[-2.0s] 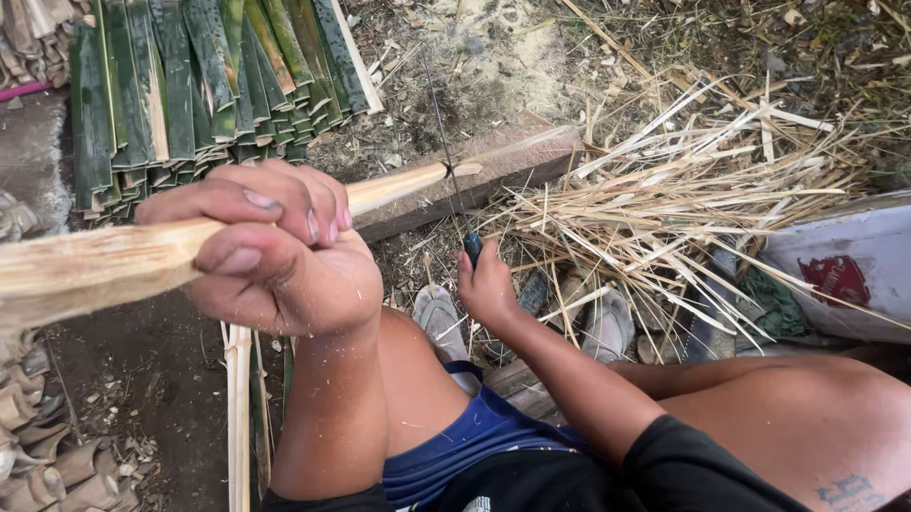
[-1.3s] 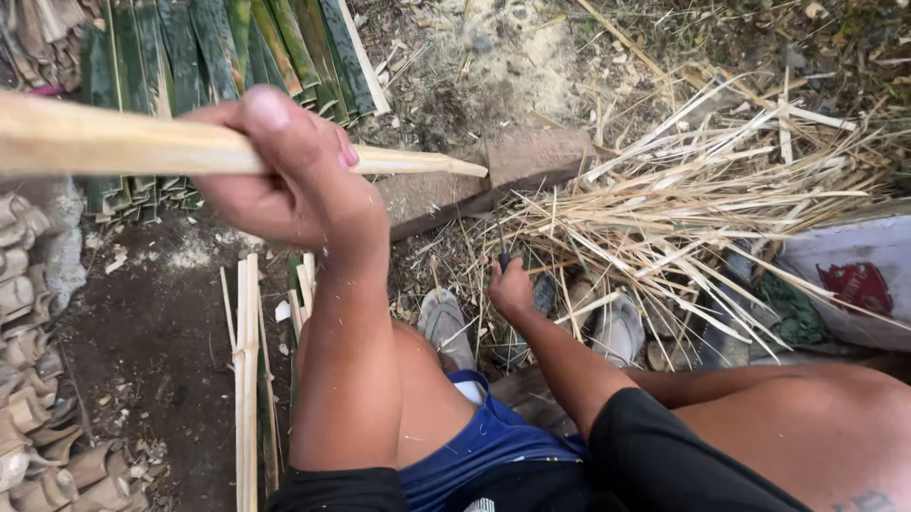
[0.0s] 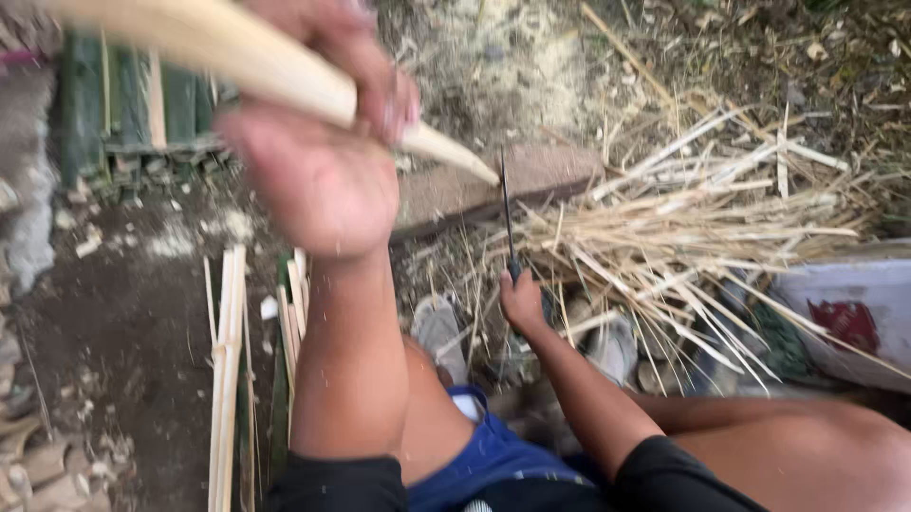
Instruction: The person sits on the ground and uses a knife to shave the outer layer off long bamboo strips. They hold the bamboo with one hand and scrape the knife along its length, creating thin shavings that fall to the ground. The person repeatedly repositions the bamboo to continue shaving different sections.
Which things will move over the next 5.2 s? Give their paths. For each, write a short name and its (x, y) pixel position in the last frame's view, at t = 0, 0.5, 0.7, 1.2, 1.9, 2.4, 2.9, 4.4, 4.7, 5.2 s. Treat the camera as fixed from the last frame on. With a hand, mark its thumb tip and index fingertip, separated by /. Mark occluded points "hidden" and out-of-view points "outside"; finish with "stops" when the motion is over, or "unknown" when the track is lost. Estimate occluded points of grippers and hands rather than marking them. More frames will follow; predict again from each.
long knife with black and blue handle: (508, 225) (466, 159) (466, 153) (496, 209) (499, 208) (442, 211) (486, 191) (271, 331) (257, 348) (235, 383)
shaved pale yellow bamboo strip: (356, 107) (389, 147) (362, 139) (294, 122) (318, 167) (316, 201) (284, 187) hidden hidden hidden
left hand: (245, 117)/(339, 72) (369, 196)/(424, 123) (337, 192)/(400, 132) (255, 120)/(291, 95) (296, 132)/(306, 135) (272, 162)/(304, 165) (274, 147)/(318, 160) outside (362, 444)/(347, 428) (386, 489)/(387, 478)
right hand: (501, 274)/(515, 283) (473, 265)/(482, 259) (479, 264)/(488, 257) (495, 267)/(504, 272) (504, 278)/(518, 284) (476, 281)/(487, 273) (491, 267)/(498, 271) (303, 374)/(312, 353) (275, 396)/(293, 363) (332, 454)/(330, 424)

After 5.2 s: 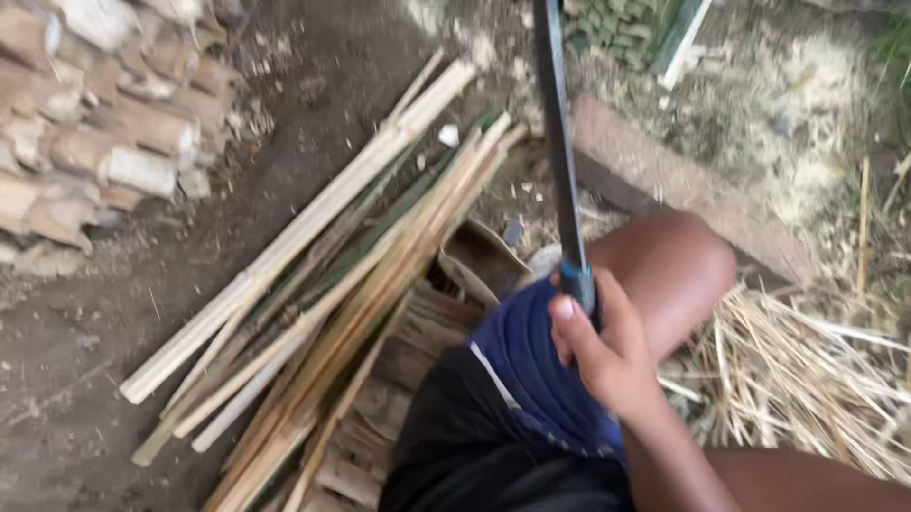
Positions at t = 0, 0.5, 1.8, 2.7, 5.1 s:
long knife with black and blue handle: (561, 164) (405, 193) (405, 220) (419, 220) outside
green-skinned bamboo strip with white inside: hidden hidden hidden (239, 243) outside
left hand: (623, 349)/(620, 344) (326, 257)/(311, 242) (307, 272)/(296, 257) (247, 225)/(235, 196) outside
right hand: (567, 284)/(563, 264) (446, 271)/(442, 267) (441, 282)/(437, 286) (444, 284)/(440, 285) (816, 464)/(876, 453)

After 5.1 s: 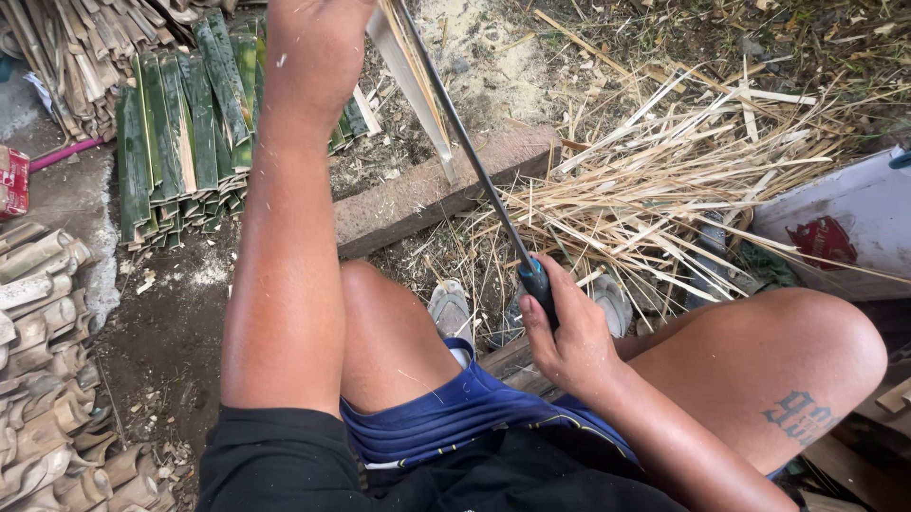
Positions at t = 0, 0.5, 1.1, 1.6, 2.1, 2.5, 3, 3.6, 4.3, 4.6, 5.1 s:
long knife with black and blue handle: (470, 154) (456, 182) (444, 167) (445, 160) (432, 141) (470, 196) (486, 192) (415, 140) (403, 156) (397, 152) (386, 158)
green-skinned bamboo strip with white inside: (391, 50) (379, 62) (362, 80) (345, 72) (339, 62) (343, 54) (307, 53) (270, 92) (270, 102) (266, 108) (283, 119)
right hand: (524, 298)/(535, 254) (520, 324)/(529, 278) (478, 261)/(487, 224) (461, 239)/(478, 234) (463, 226)/(477, 215) (487, 246)/(502, 241) (501, 253)/(509, 265) (466, 270)/(476, 253) (454, 253)/(476, 253) (442, 248)/(462, 246) (445, 255)/(458, 245)

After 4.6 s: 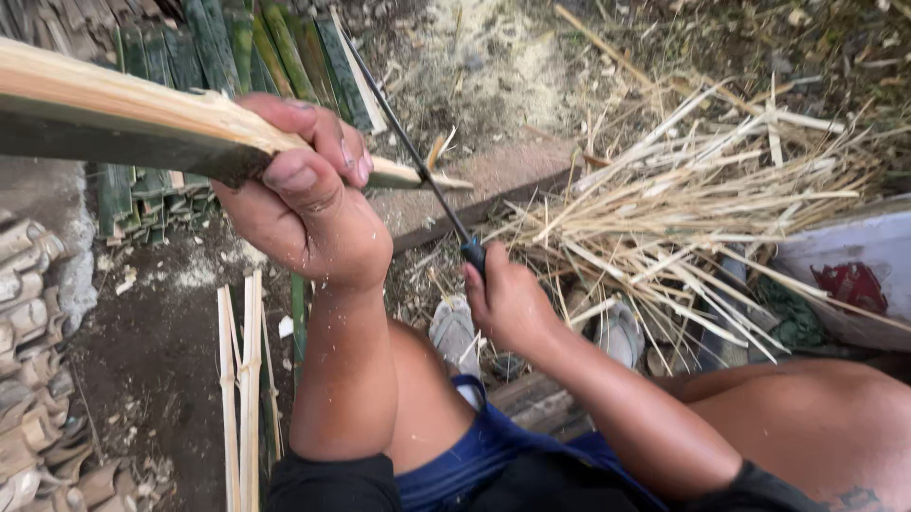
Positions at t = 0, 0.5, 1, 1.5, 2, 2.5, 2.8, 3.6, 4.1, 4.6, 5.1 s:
long knife with black and blue handle: (419, 164) (400, 163) (466, 191) (444, 175) (457, 191) (493, 217) (520, 233) (437, 178) (462, 138) (452, 179) (438, 156)
green-skinned bamboo strip with white inside: (292, 156) (303, 150) (310, 134) (271, 144) (270, 133) (307, 124) (232, 160) (278, 174) (345, 149) (290, 166) (275, 165)
left hand: (300, 177)/(308, 130) (307, 154)/(335, 133) (320, 165)/(346, 141) (305, 107)/(308, 111) (290, 97)/(291, 110) (300, 65)/(304, 74) (208, 146)/(202, 120) (310, 209)/(235, 144) (376, 182)/(323, 127) (319, 200)/(198, 146) (302, 205)/(322, 145)
right hand: (466, 276)/(487, 272) (463, 274)/(475, 261) (479, 255)/(495, 251) (468, 260)/(482, 256) (487, 259)/(501, 252) (504, 273)/(519, 277) (527, 285)/(538, 288) (517, 350)/(523, 311) (512, 316)/(529, 284) (499, 283)/(517, 268) (499, 269)/(511, 253)

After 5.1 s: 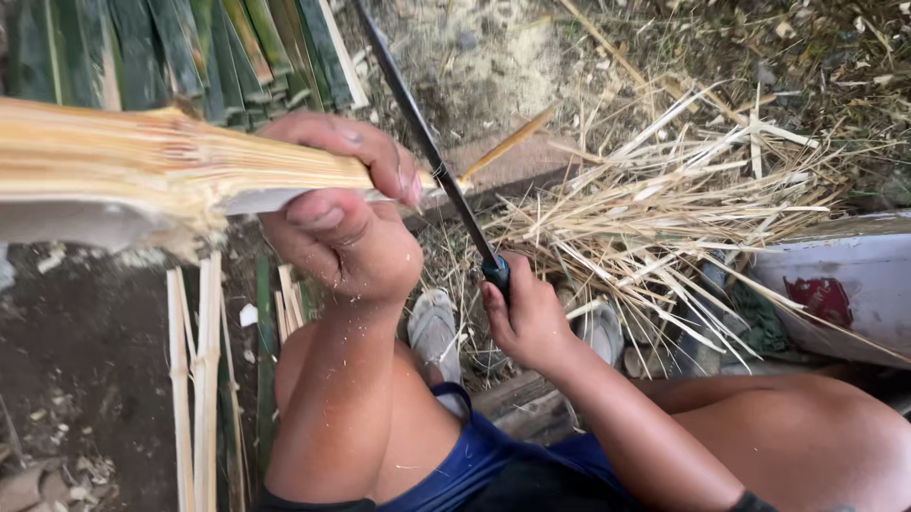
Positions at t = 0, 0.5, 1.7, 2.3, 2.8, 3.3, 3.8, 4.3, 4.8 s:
long knife with black and blue handle: (434, 159) (489, 210) (368, 283) (451, 255) (368, 357) (442, 243) (438, 231) (438, 236) (451, 230)
green-skinned bamboo strip with white inside: (285, 174) (293, 168) (358, 446) (344, 434) (374, 436) (345, 409) (334, 333) (322, 356) (364, 314)
left hand: (318, 224)/(335, 151) (250, 199)/(295, 150) outside outside outside outside (295, 455)/(293, 392) (288, 411)/(297, 359) (335, 306)/(346, 311)
right hand: (491, 281)/(503, 264) (502, 269)/(519, 263) (459, 429)/(468, 388) (470, 340)/(483, 323) (459, 444)/(469, 400) (467, 326)/(484, 318) (442, 299)/(458, 279) (455, 285)/(473, 272) (454, 275)/(471, 269)

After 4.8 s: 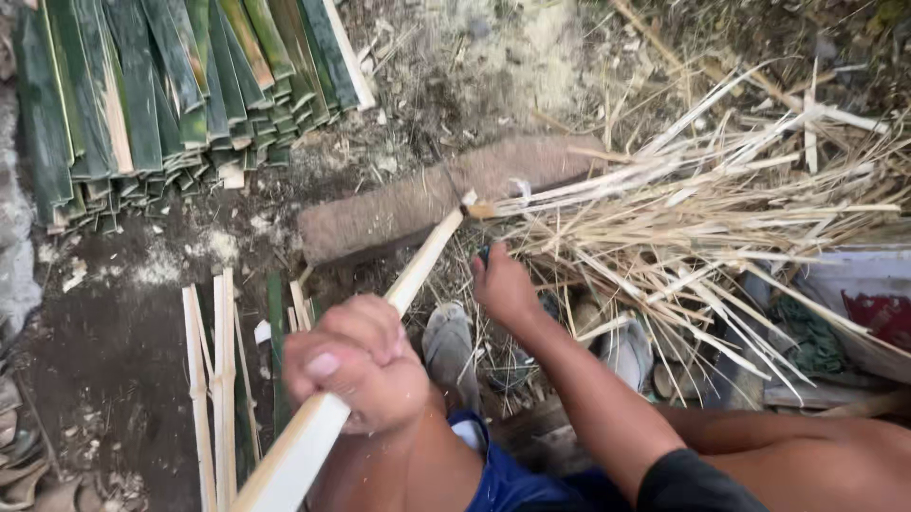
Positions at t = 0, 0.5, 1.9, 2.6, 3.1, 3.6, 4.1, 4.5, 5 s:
long knife with black and blue handle: (464, 210) (456, 209) (398, 328) (435, 251) (489, 197) (479, 209) (441, 212) (475, 170) (490, 223)
green-skinned bamboo strip with white inside: (363, 348) (330, 320) outside (260, 454) (220, 439) (202, 394) (244, 427) (169, 421) (106, 363)
left hand: (328, 347)/(344, 342) (274, 321)/(305, 331) outside outside/(199, 500) (146, 510)/(174, 452) (236, 360)/(228, 346) (281, 385)/(253, 356) (188, 369)/(181, 342) (70, 446)/(144, 296)
right hand: (468, 260)/(486, 252) (478, 250)/(488, 239) (460, 423)/(464, 374) (468, 316)/(475, 289) (493, 266)/(504, 258) (493, 289)/(503, 281) (482, 314)/(487, 296) (497, 261)/(506, 253) (502, 286)/(513, 273)

